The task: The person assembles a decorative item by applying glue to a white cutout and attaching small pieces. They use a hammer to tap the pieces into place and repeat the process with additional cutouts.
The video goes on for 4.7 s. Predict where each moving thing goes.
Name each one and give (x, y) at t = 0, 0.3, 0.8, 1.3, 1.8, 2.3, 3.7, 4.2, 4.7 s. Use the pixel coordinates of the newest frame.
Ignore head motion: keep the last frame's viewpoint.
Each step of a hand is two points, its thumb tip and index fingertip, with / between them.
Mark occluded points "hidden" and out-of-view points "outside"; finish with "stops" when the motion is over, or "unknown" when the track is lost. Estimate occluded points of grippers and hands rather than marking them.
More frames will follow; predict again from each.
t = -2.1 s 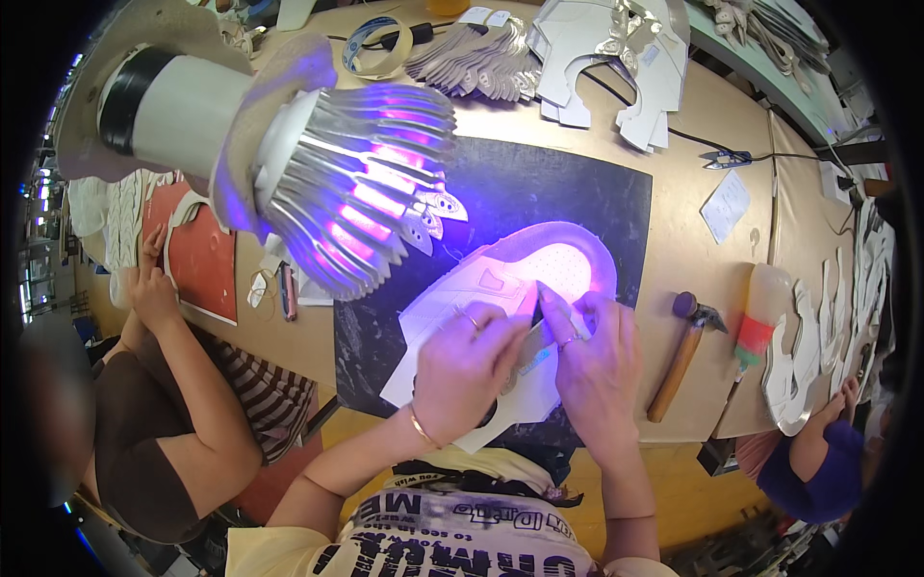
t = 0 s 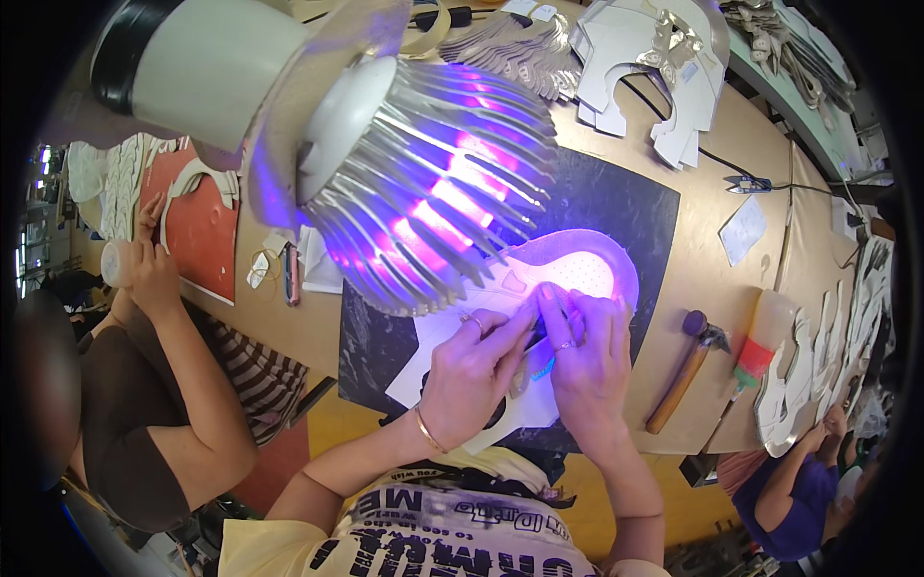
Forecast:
silver U-shaped eyelet piece: (531, 343) (529, 344) (527, 332) (530, 319) (538, 311) (536, 309) (547, 307) stops
left hand: (522, 341)/(531, 303) (520, 333)/(531, 303) (514, 350)/(520, 325) (514, 352)/(524, 325) (517, 382)/(538, 358) (509, 364)/(512, 341) (476, 394)/(488, 366) (488, 390)/(491, 356) (485, 389)/(488, 356)
right hand: (557, 338)/(545, 286) (555, 325)/(549, 274) (562, 328)/(542, 280) (564, 334)/(531, 300) (551, 337)/(538, 298) (557, 343)/(535, 310) (543, 368)/(522, 337) (544, 368)/(525, 337) (512, 387)/(498, 352)

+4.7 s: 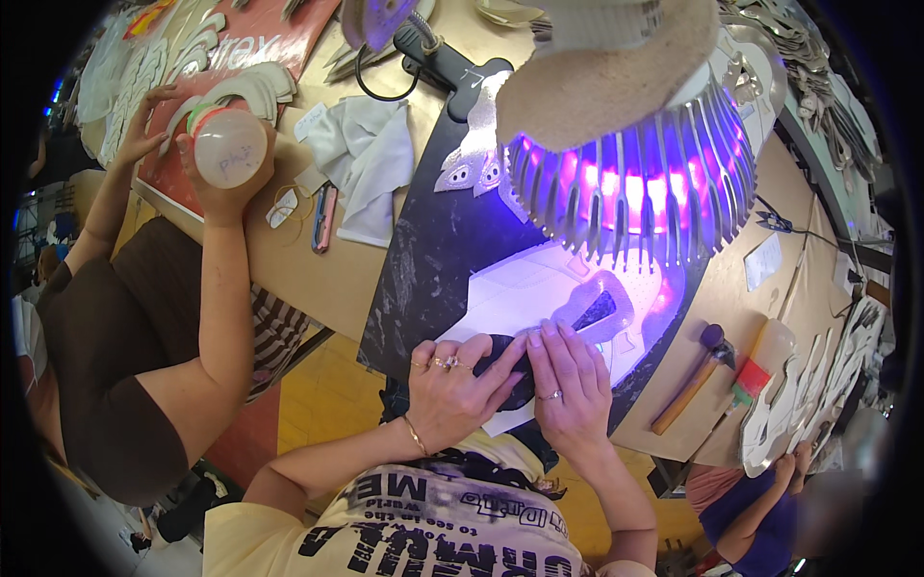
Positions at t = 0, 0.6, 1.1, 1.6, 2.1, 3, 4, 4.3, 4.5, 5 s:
white shoe upper cutout: (546, 296) (549, 286) (552, 284) (579, 287) (582, 283) (550, 301) (580, 373) (604, 285) (599, 286) (598, 265)
silver U-shaped eyelet piece: (585, 300) (581, 294) (571, 298) (583, 294) (567, 293) (562, 300) (586, 331) (588, 293) (584, 284) (580, 283)
left hand: (510, 373)/(523, 340) (506, 361)/(527, 323) (510, 361)/(526, 327) (560, 278)/(577, 221) (534, 279)/(524, 229) (535, 286)/(524, 249) (620, 300)/(626, 269) (551, 271)/(532, 257) (545, 299)/(554, 225) (556, 314)/(571, 245)
right hand: (540, 375)/(534, 338) (539, 366)/(538, 347) (545, 327)/(567, 300) (608, 309)/(636, 283) (634, 314)/(660, 280) (580, 268)/(583, 255) (611, 335)/(633, 331) (604, 319)/(630, 301) (606, 304)/(633, 274) (604, 291)/(615, 284)

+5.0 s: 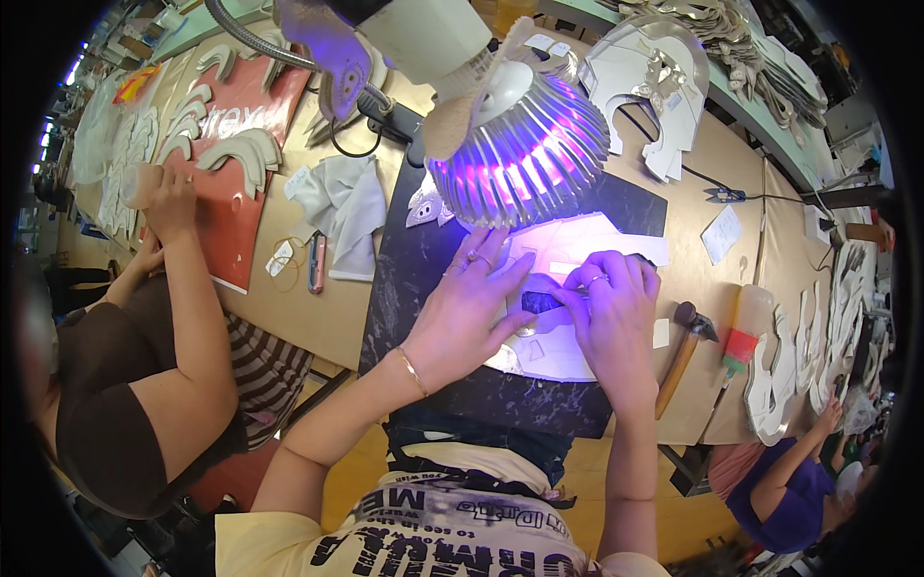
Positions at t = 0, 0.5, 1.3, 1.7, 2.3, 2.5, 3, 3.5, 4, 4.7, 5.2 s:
white shoe upper cutout: (556, 267) (564, 290) (558, 291) (559, 287) (560, 284) (561, 282) (565, 285) (555, 288) (563, 294) (565, 290) (548, 320)
silver U-shaped eyelet piece: (543, 286) (542, 322) (532, 329) (534, 323) (533, 322) (532, 322) (541, 307) (543, 308) (551, 308) (552, 310) (549, 335)
left hand: (527, 318)/(528, 254) (532, 334)/(534, 274) (512, 344)/(518, 288) (509, 345)/(521, 309) (510, 348)/(526, 313) (507, 347)/(523, 307) (512, 344)/(535, 299) (509, 344)/(534, 301) (508, 345)/(531, 301) (526, 354)/(549, 301) (510, 386)/(529, 337)
right hand: (565, 289)/(575, 281) (556, 355)/(554, 335) (543, 326)/(553, 320) (543, 307)/(556, 306) (539, 307)/(551, 307) (540, 306)/(550, 306) (560, 307)/(570, 309) (557, 306)/(568, 307) (566, 308)/(581, 316) (567, 304)/(582, 306) (573, 333)/(589, 324)

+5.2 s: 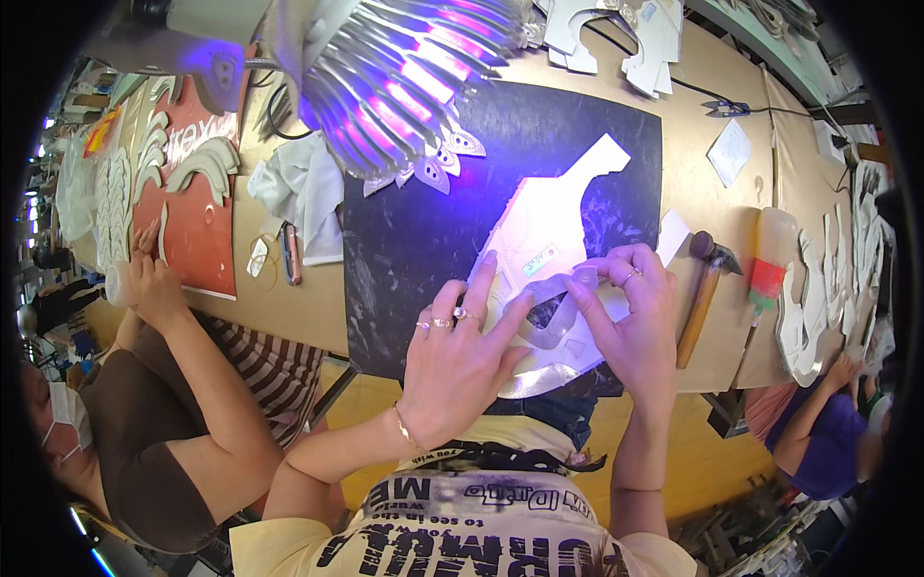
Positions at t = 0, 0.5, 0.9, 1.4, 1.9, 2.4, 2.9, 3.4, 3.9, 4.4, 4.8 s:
white shoe upper cutout: (546, 271) (547, 271) (546, 268) (547, 266) (548, 263) (553, 266) (550, 262) (567, 300) (559, 307) (552, 309) (552, 278)
silver U-shaped eyelet piece: (549, 288) (550, 289) (550, 290) (551, 288) (557, 283) (561, 279) (562, 277) (560, 314) (560, 319) (555, 319) (554, 286)
left hand: (516, 350)/(527, 294) (524, 344)/(534, 290) (524, 345)/(536, 290) (523, 346)/(535, 290) (536, 341)/(548, 282) (537, 342)/(548, 286) (534, 344)/(546, 288) (554, 302)/(573, 241) (555, 303)/(571, 241) (550, 295)/(568, 236) (552, 288)/(559, 224)
right hand: (576, 283)/(592, 271) (568, 281)/(572, 267) (569, 289)/(572, 275) (570, 278)/(570, 272) (566, 277)/(574, 270) (582, 266)/(590, 257) (583, 271)/(589, 258) (580, 274)/(586, 261) (579, 273)/(584, 260) (578, 271)/(582, 258) (580, 263)/(580, 230)

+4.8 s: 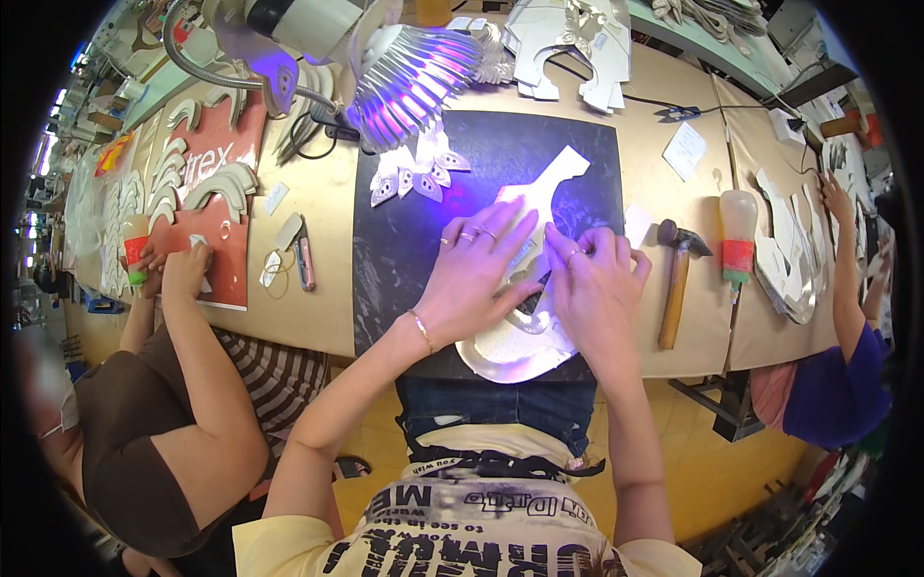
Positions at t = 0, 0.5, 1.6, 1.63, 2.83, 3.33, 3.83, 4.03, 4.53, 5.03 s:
white shoe upper cutout: (534, 274) (526, 271) (569, 294) (569, 294) (538, 276) (527, 299) (562, 242) stops
silver U-shaped eyelet piece: (537, 281) (523, 286) (545, 297) (547, 298) (527, 281) (524, 291) (553, 231) stops
wooden-handled hammer: (676, 280) (676, 280) (681, 280) (682, 280) (624, 242) (680, 255) (670, 270) (626, 274) (625, 275) (623, 225)
left hand: (535, 282)/(536, 225) (496, 271)/(494, 222) (537, 297)/(553, 251) (538, 304)/(552, 255) (503, 328)/(493, 267) (436, 275)/(470, 230) (509, 225)/(509, 169) (500, 290)/(485, 233) stops
right hand: (558, 259)/(555, 231) (562, 290)/(548, 251) (665, 288)/(681, 280) (668, 286)/(684, 276) (614, 259)/(625, 209) (662, 269)/(670, 246) (646, 287)/(662, 257) (621, 284)/(630, 244) (625, 293)/(633, 246) (630, 253)/(635, 213)

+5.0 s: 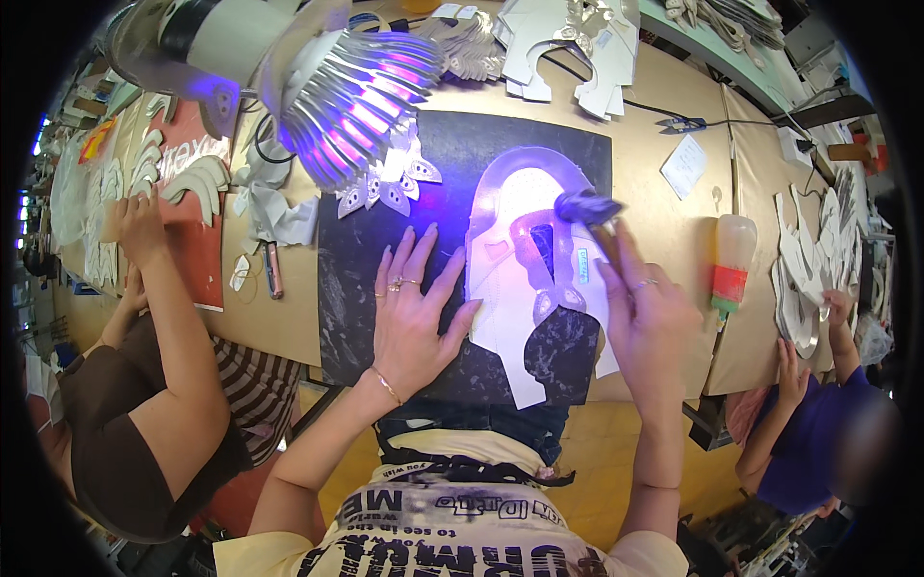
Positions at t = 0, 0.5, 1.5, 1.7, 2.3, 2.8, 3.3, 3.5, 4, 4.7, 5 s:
white shoe upper cutout: (534, 263) (525, 260) (489, 271) (476, 266) (518, 294) (520, 304) (518, 305) (519, 304) (526, 308) (503, 293) (492, 276)
silver U-shaped eyelet piece: (528, 251) (531, 254) (479, 258) (464, 256) (511, 270) (520, 273) (525, 281) (527, 280) (531, 284) (503, 289) (492, 286)
wooden-handled hammer: (609, 248) (599, 274) (677, 268) stops
left hand: (472, 304)/(461, 250) (476, 303)/(462, 250) (427, 287)/(416, 217) (412, 289)/(393, 234) (497, 319)/(491, 261) (511, 328)/(515, 266) unknown
right hand: (613, 278)/(623, 237) (582, 293)/(595, 243) (589, 298)/(602, 276) (583, 312)/(591, 303) (561, 361)/(574, 359) (525, 256)/(526, 240) (532, 255)/(532, 243) (533, 259)/(537, 244) (518, 257)/(533, 234) (521, 291)/(518, 257) (520, 292)/(520, 255)

